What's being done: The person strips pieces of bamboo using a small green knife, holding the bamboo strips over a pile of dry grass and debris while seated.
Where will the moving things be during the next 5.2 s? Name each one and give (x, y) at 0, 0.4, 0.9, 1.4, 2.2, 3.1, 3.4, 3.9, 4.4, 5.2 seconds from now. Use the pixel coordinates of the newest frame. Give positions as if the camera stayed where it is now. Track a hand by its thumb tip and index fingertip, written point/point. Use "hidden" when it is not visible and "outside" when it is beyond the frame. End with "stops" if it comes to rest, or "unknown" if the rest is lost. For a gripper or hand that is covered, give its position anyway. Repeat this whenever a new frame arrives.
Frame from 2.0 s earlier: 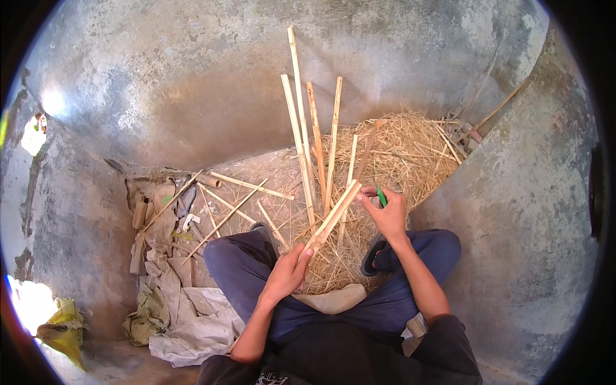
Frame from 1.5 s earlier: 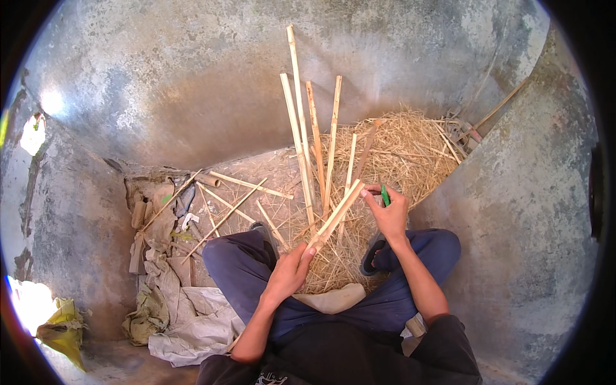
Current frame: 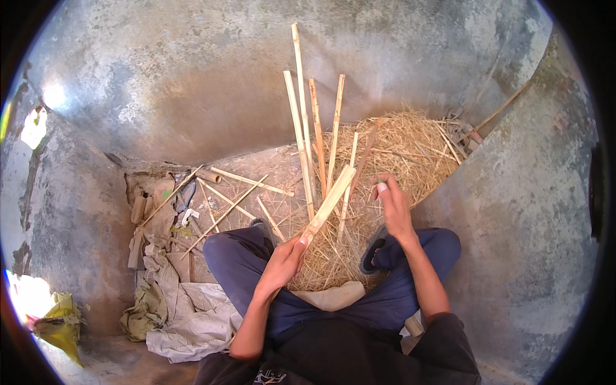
split bamboo strip: (310, 232) (315, 229) (316, 230) (318, 229) (306, 238) (315, 241) (300, 253) (310, 246) (324, 237) (323, 235)
small green knife: (381, 186) (341, 225) (338, 229) (339, 230) (366, 199) (339, 225) (400, 176) (376, 199) (385, 197) (384, 197)
left hand: (304, 238)/(305, 255) (310, 236)/(306, 251) (314, 237)/(311, 245) (314, 236)/(312, 247) (302, 245)/(302, 258) (322, 244)/(317, 249) (309, 257)/(300, 261) (320, 250)/(305, 252) (338, 235)/(328, 231) (335, 231)/(327, 229)
right hand: (373, 189)/(374, 183) (337, 230)/(343, 221) (333, 236)/(338, 227) (334, 235)/(339, 227) (361, 202)/(365, 198) (339, 227)/(344, 219) (390, 177)/(396, 179) (356, 200)/(361, 194) (362, 198)/(364, 193) (359, 204)/(363, 190)

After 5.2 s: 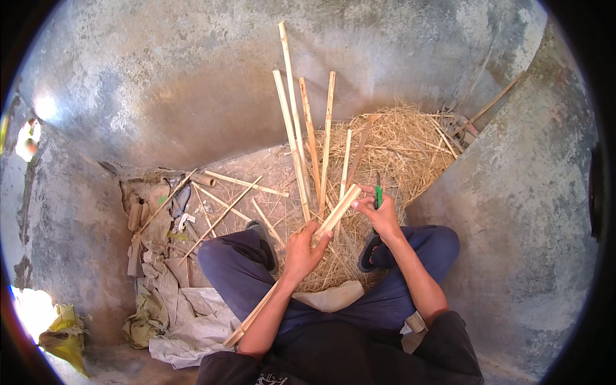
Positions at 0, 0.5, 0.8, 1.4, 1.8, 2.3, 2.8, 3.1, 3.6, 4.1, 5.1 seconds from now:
split bamboo strip: (318, 237) (307, 226) (293, 222) (307, 229) (307, 228) (307, 227) (306, 231) (297, 241) (308, 244) (312, 243) (311, 240)
small green knife: (378, 195) (376, 201) (373, 198) (332, 225) (327, 231) (328, 233) (347, 201) (375, 182) (361, 202) (355, 206) (365, 201)
left hand: (329, 232)/(322, 230) (315, 225)/(309, 225) (305, 223)/(300, 220) (321, 236)/(312, 226) (323, 234)/(312, 224) (320, 228)/(311, 229) (319, 235)/(311, 239) (309, 242)/(299, 250) (320, 239)/(310, 245) (324, 238)/(314, 242) (324, 236)/(313, 239)
right hand: (353, 203)/(357, 188) (351, 212)/(352, 187) (353, 208)/(358, 180) (329, 231)/(330, 219) (323, 238)/(323, 223) (324, 237)/(323, 223) (347, 202)/(348, 190) (368, 182)/(372, 180) (340, 209)/(344, 195) (334, 221)/(340, 192) (342, 211)/(349, 189)

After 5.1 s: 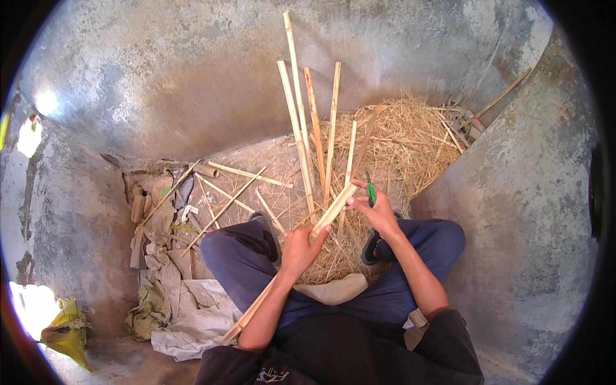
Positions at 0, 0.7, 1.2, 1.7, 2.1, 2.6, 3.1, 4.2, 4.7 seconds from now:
split bamboo strip: (316, 232) (314, 231) (313, 243) (309, 232) (312, 231) (308, 234) (287, 235) (301, 220) (308, 225)
small green knife: (371, 193) (378, 189) (377, 190) (341, 224) (336, 228) (353, 203) (406, 152) (377, 177) (380, 175)
left hand: (328, 228)/(317, 230) (327, 227)/(316, 231) (328, 249)/(314, 240) (317, 235)/(307, 241) (322, 234)/(312, 237) (316, 238)/(310, 242) (291, 237)/(288, 251) (315, 220)/(300, 225) (322, 224)/(311, 232)
right hand: (347, 203)/(354, 180) (353, 200)/(360, 175) (357, 195)/(359, 177) (340, 228)/(344, 222) (333, 233)/(337, 227) (347, 215)/(352, 209) (400, 156)/(402, 157) (360, 175)/(354, 182) (366, 176)/(361, 179)

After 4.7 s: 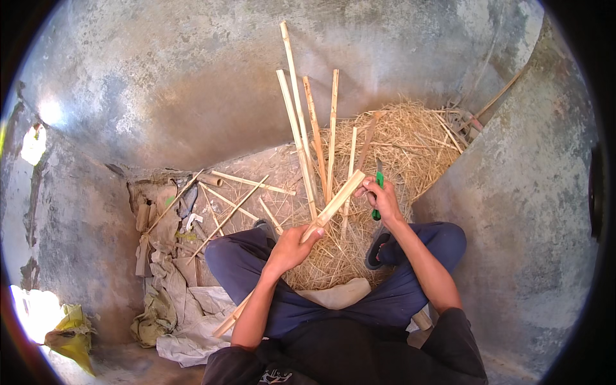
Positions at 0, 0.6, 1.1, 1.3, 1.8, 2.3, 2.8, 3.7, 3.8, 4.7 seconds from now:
split bamboo strip: (309, 231) (245, 233) (262, 153) (285, 120) (263, 153) (263, 194) (263, 230) (306, 246) (305, 247) (317, 238)
small green knife: (379, 180) (347, 215) (354, 204) (355, 200) (361, 203) (371, 199) (376, 190) (388, 179) (386, 179) (360, 213)
left hand: (322, 230)/(312, 238) (306, 230)/(295, 219) (278, 190)/(264, 177) (308, 202)/(297, 185) (323, 195)/(322, 187) (322, 226)/(318, 211) (305, 229)/(299, 207) (327, 243)/(316, 230) (328, 243)/(317, 232) (319, 241)/(312, 251)
right hand: (365, 181)/(360, 184) (344, 219)/(338, 209) (339, 206)/(341, 205) (338, 202)/(339, 201) (343, 213)/(343, 211) (351, 203)/(351, 206) (358, 196)/(358, 202) (367, 182)/(367, 187) (368, 182)/(365, 186) (360, 216)/(362, 212)

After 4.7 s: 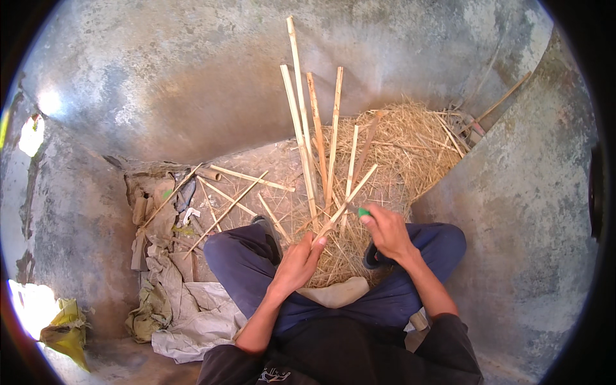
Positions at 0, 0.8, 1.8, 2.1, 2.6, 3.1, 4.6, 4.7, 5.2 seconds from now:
split bamboo strip: (319, 236) (327, 229) (314, 236) (323, 234) (321, 237) (310, 246) (319, 237) stops
small green knife: (363, 212) (351, 223) (354, 214) (340, 228) (352, 216) (374, 196) (347, 223) stops
left hand: (322, 239)/(313, 248) (327, 235)/(323, 245) (310, 241)/(315, 260) (317, 239)/(321, 259) (318, 242)/(320, 264) (306, 249)/(308, 273) (313, 242)/(308, 257) (314, 241)/(310, 254) (319, 243)/(310, 252)
right hand: (363, 215)/(365, 211) (347, 228)/(354, 219) (351, 218)/(357, 213) (338, 235)/(344, 227) (353, 219)/(359, 212) (374, 199)/(377, 195) (345, 227)/(351, 222) (344, 230)/(349, 224) (347, 226)/(352, 221)

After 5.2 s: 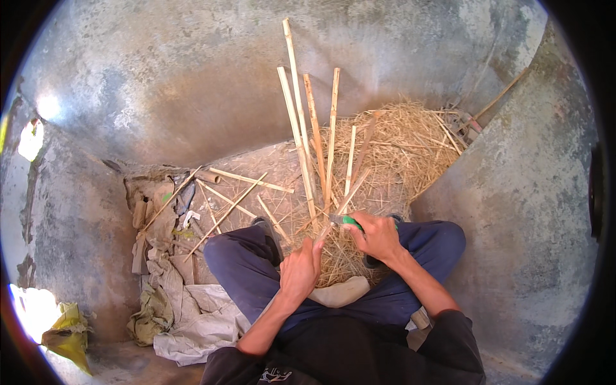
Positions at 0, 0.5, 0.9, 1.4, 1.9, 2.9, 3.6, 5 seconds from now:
split bamboo strip: (321, 236) (311, 240) (320, 234) (316, 238) (315, 235) (315, 251) (326, 233) (293, 211)
small green knife: (349, 220) (383, 193) (346, 224) (363, 198) (359, 215) (413, 161) (346, 224) (414, 164)
left hand: (319, 243)/(310, 251) (312, 246)/(305, 253) (323, 240)/(310, 245) (317, 246)/(306, 252) (309, 240)/(309, 257) (308, 254)/(306, 268) (320, 236)/(322, 255) (288, 214)/(282, 238)
right hand: (346, 225)/(351, 220) (380, 198)/(383, 195) (343, 228)/(348, 223) (369, 201)/(373, 196) (357, 218)/(360, 212) (406, 169)/(408, 169) (344, 228)/(349, 222) (405, 161)/(407, 162)

